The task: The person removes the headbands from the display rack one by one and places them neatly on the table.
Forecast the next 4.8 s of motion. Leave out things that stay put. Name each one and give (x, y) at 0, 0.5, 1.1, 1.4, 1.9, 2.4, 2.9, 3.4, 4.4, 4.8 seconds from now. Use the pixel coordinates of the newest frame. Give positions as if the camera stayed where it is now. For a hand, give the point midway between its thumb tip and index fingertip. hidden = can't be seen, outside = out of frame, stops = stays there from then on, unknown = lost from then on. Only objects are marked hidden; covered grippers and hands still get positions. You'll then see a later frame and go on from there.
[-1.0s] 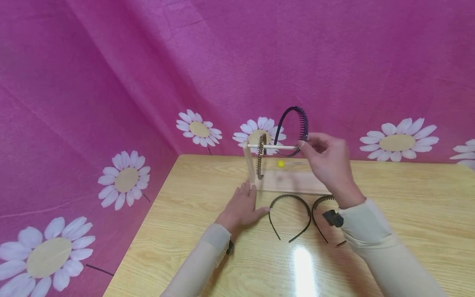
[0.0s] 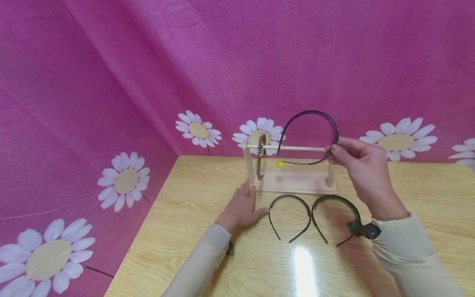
black toothed headband: (309, 137) (317, 149) (329, 164) (336, 173) (354, 185) (370, 196) (384, 209) (392, 216) (390, 221) (390, 221)
right hand: (329, 145) (339, 150) (352, 160) (358, 166) (375, 176) (388, 185) (400, 196) (413, 203) (412, 205) (412, 207)

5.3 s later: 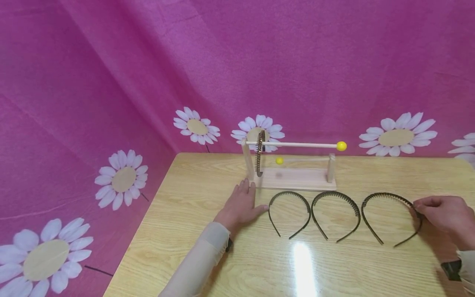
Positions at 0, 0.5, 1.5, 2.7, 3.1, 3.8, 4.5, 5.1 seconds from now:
right hand: (412, 202) (408, 197) (352, 179) (290, 166) (278, 165) (260, 165) (259, 163) (260, 160)

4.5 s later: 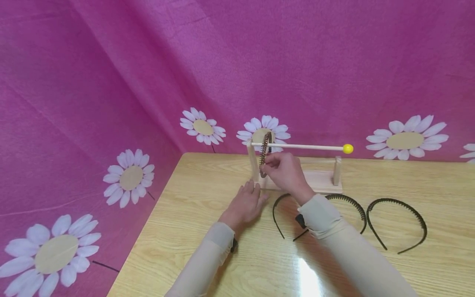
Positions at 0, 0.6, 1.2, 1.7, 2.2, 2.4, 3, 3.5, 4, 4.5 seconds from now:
brown beaded toothed headband: (266, 154) (266, 154) (267, 151) (268, 139) (272, 133) (274, 132) (282, 135) (288, 155) (296, 179) (305, 215)
right hand: (264, 164) (265, 161) (269, 156) (274, 145) (284, 138) (290, 137) (307, 139) (318, 151) (326, 168) (330, 194)

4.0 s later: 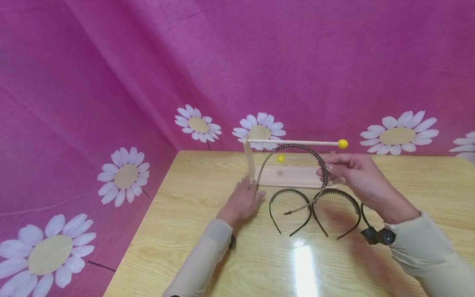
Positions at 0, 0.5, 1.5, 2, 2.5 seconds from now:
brown beaded toothed headband: (292, 177) (302, 211) (317, 259) stops
right hand: (321, 166) (326, 190) (332, 231) (333, 236) (333, 237)

